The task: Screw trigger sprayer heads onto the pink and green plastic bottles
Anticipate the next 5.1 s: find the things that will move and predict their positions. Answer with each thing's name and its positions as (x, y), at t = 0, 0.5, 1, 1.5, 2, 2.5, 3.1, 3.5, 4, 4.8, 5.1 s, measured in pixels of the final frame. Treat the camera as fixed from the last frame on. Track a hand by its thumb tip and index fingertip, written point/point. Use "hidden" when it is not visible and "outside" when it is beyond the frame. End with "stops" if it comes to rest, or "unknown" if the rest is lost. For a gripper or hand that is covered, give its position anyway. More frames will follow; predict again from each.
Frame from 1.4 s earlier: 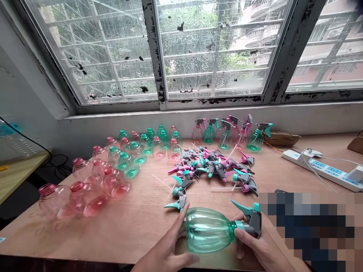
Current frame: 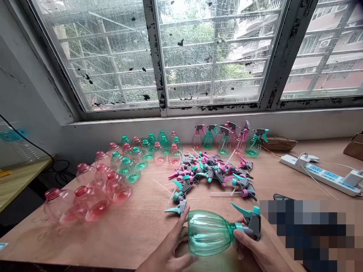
left hand: (199, 261)/(189, 205) (198, 264)/(191, 208) (199, 268)/(193, 211) (197, 269)/(191, 211) (199, 270)/(189, 208) (199, 267)/(189, 208) (200, 268)/(190, 207) (196, 264)/(193, 211) (198, 269)/(190, 209) (199, 265)/(190, 207) (198, 265)/(191, 210)

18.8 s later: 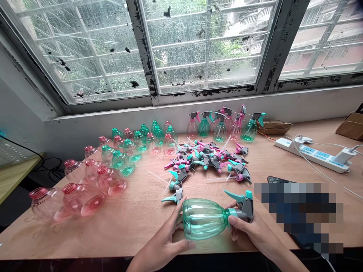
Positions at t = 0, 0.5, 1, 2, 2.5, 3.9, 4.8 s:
left hand: (193, 246)/(187, 198) (193, 245)/(185, 197) (193, 246)/(184, 197) (193, 250)/(182, 194) (191, 246)/(182, 195) (193, 245)/(182, 195) (195, 254)/(185, 200)
right hand: (227, 215)/(227, 212) (228, 216)/(228, 212) (227, 215)/(227, 211) (228, 215)/(227, 212) (228, 216)/(229, 214) (228, 214)/(229, 211) (228, 219)/(231, 221)

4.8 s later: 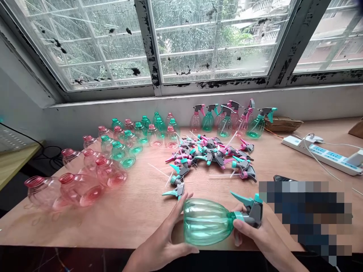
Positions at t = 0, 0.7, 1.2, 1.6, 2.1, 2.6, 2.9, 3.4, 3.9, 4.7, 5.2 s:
green plastic spray bottle with teal and gray trigger head: (218, 221) (216, 218) (214, 220) (215, 224) (218, 223) (217, 224) (223, 223) (217, 218) (215, 226) (221, 229) (226, 236)
left hand: (195, 251)/(187, 195) (190, 235)/(183, 201) (190, 239)/(185, 197) (190, 255)/(181, 196) (188, 241)/(188, 220) (187, 245)/(185, 211) (190, 244)/(189, 216) (193, 238)/(188, 209) (193, 251)/(187, 215) (187, 235)/(191, 225) (191, 243)/(195, 236)
right hand: (232, 218)/(234, 219) (232, 217)/(234, 231) unknown

